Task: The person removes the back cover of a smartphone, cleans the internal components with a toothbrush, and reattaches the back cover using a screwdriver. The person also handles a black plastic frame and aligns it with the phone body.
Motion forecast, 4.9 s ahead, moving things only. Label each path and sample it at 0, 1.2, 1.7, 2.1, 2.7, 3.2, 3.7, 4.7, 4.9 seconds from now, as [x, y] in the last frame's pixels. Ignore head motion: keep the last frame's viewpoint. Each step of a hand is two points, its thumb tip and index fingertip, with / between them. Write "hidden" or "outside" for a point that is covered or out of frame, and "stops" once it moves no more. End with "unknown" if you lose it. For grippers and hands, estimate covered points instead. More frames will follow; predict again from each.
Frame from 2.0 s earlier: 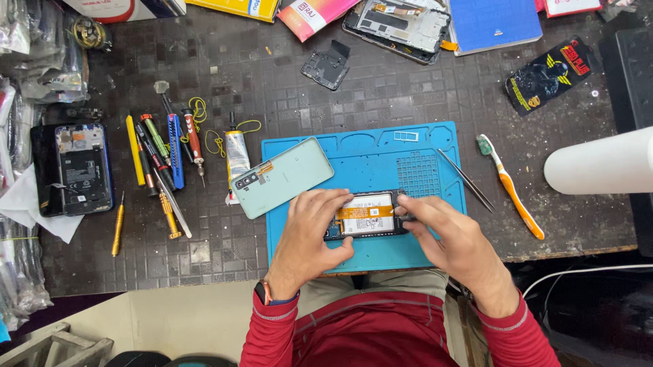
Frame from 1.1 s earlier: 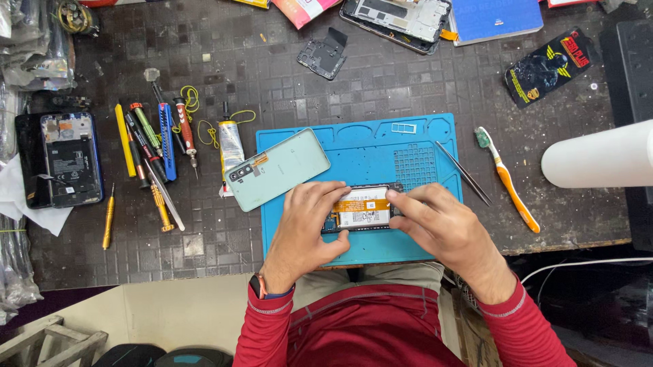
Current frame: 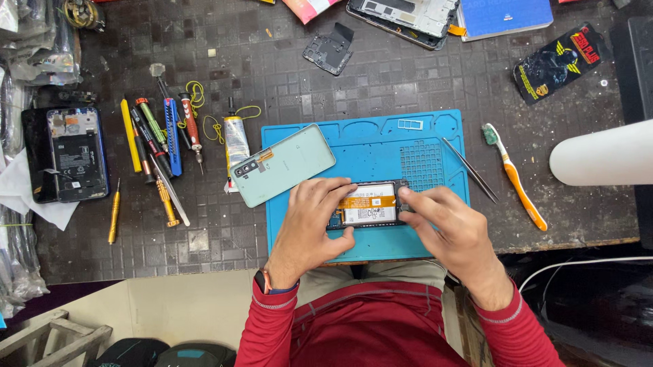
opened smartphone body with white battery and orange ribbon: [363, 205] [361, 204] [361, 204] [362, 204] [379, 203] stops
gray metal precision screwdriver: [405, 206] [344, 79] [331, 86] [358, 94] [436, 170] [444, 171] [453, 171] [462, 228] [458, 229]
left hand: [349, 231]/[351, 188] [348, 232]/[351, 188] [349, 232]/[351, 189] [350, 230]/[353, 188] [393, 187]/[384, 153] [380, 171]/[383, 159] [358, 165]/[358, 156] [364, 201]/[381, 218] [371, 206]/[384, 228]
right hand: [402, 217]/[403, 185] [351, 77]/[359, 68] [337, 82]/[345, 74] [361, 93]/[370, 80] [442, 170]/[452, 160] [449, 171]/[463, 161] [459, 171]/[472, 159] [425, 225]/[509, 208] [420, 225]/[502, 211]

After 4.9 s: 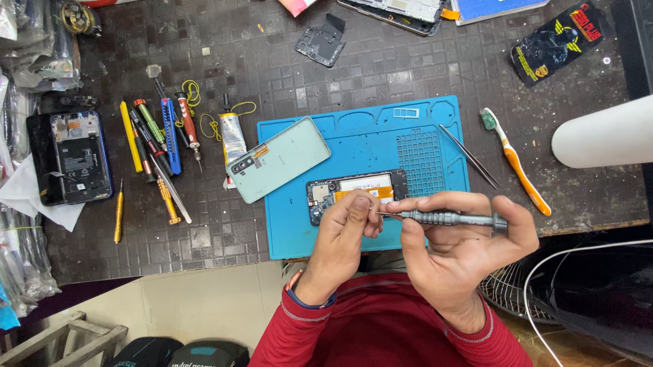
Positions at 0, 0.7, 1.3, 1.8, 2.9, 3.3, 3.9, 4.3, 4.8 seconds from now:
gray metal precision screwdriver: [447, 218] [446, 222] [463, 183] [432, 166] [413, 162] [415, 161] [411, 166] stops
left hand: [361, 198]/[376, 220] [373, 199]/[382, 214] [356, 188]/[347, 174] [368, 213]/[357, 175] [368, 215]/[356, 174] [371, 221]/[356, 174] [369, 223]/[354, 174] stops
right hand: [410, 215]/[490, 198] [408, 216]/[483, 202] [434, 183]/[504, 161] [414, 171]/[457, 144] [416, 168]/[423, 141] [414, 170]/[423, 139] [400, 176]/[416, 143] [403, 169]/[414, 140] [407, 175]/[413, 144]

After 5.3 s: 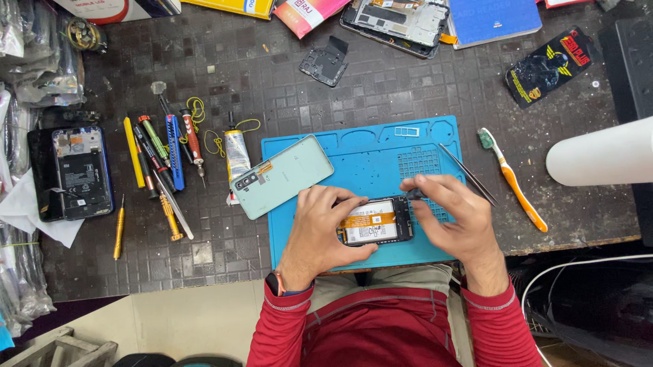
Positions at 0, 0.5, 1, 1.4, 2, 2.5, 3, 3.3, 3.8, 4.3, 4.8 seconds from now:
gray metal precision screwdriver: [413, 194] [413, 198] [414, 193] [419, 182] [421, 184] [464, 224] [461, 229] [459, 230] [458, 238] [417, 245] [422, 240]
right hand: [413, 203]/[420, 177] [410, 203]/[414, 184] [411, 200]/[417, 170] [406, 188]/[433, 173] [407, 187]/[436, 177] [443, 227]/[486, 199] [442, 233]/[481, 204] [440, 234]/[480, 208] [437, 239]/[476, 220] [417, 255]/[424, 242] [443, 254]/[429, 222]

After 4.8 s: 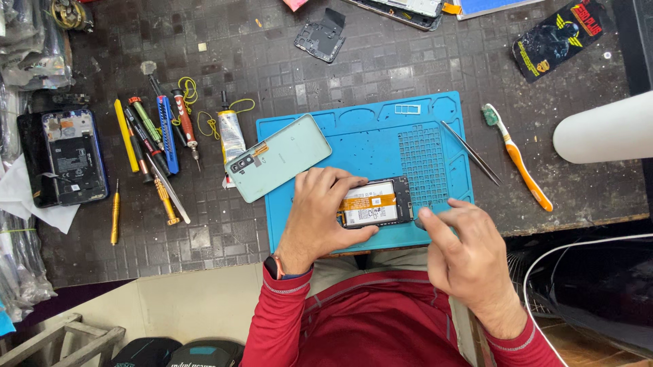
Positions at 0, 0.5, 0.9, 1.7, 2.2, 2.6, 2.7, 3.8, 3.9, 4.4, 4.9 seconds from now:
gray metal precision screwdriver: [420, 221] [425, 222] [422, 221] [419, 221] [417, 222] [424, 209] [426, 206] [433, 141] [454, 161] [456, 195] [452, 194]
right hand: [443, 236]/[428, 203] [432, 235]/[431, 204] [421, 233]/[428, 207] [418, 228]/[425, 206] [415, 229]/[424, 209] [413, 233]/[411, 205] [415, 213]/[438, 179] [420, 150]/[463, 105] [436, 169]/[488, 127] [431, 200]/[483, 173] [431, 198]/[478, 174]

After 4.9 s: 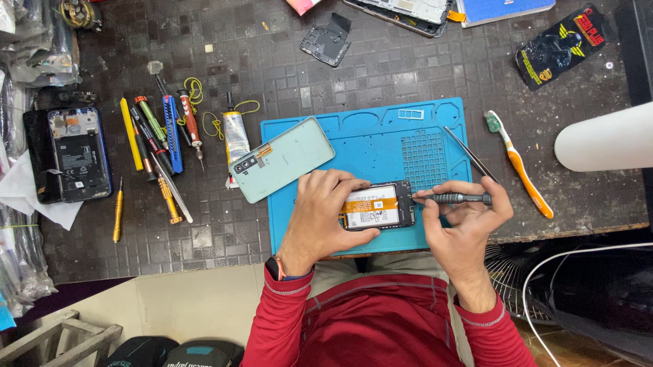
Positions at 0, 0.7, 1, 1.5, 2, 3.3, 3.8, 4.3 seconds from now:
gray metal precision screwdriver: [453, 198] [429, 196] [428, 196] [425, 195] [424, 197] [423, 201] [421, 199] [417, 197]
right hand: [432, 202]/[479, 178] [440, 211]/[446, 177] [446, 211]/[439, 181] [424, 204]/[430, 175] [422, 203]/[431, 176] [419, 207]/[431, 182] [420, 207]/[428, 179] [411, 204]/[421, 179]

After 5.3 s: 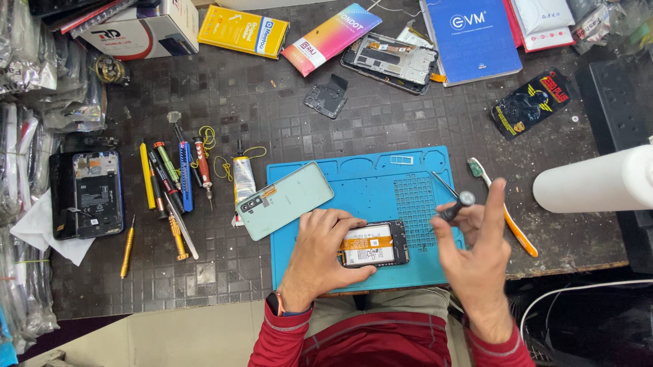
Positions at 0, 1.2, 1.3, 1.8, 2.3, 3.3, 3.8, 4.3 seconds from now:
opened smartphone body with white battery and orange ribbon: [363, 245] [363, 244] [364, 245] [362, 246] [363, 247] [367, 249] [371, 242] [370, 233]
gray metal precision screwdriver: [454, 209] [451, 123] [449, 127] stops
left hand: [372, 271]/[361, 226] [371, 271]/[360, 225] [371, 271]/[360, 225] [369, 273]/[359, 226] [370, 273]/[360, 226] [371, 273]/[364, 234] [366, 272]/[344, 229] [273, 229]/[224, 226]
right hand: [437, 218]/[494, 177] [441, 134]/[461, 115] [438, 138]/[467, 110] [410, 230]/[422, 193] [385, 277]/[386, 208] [383, 276]/[385, 225] [381, 274]/[399, 226] [384, 263]/[400, 216]

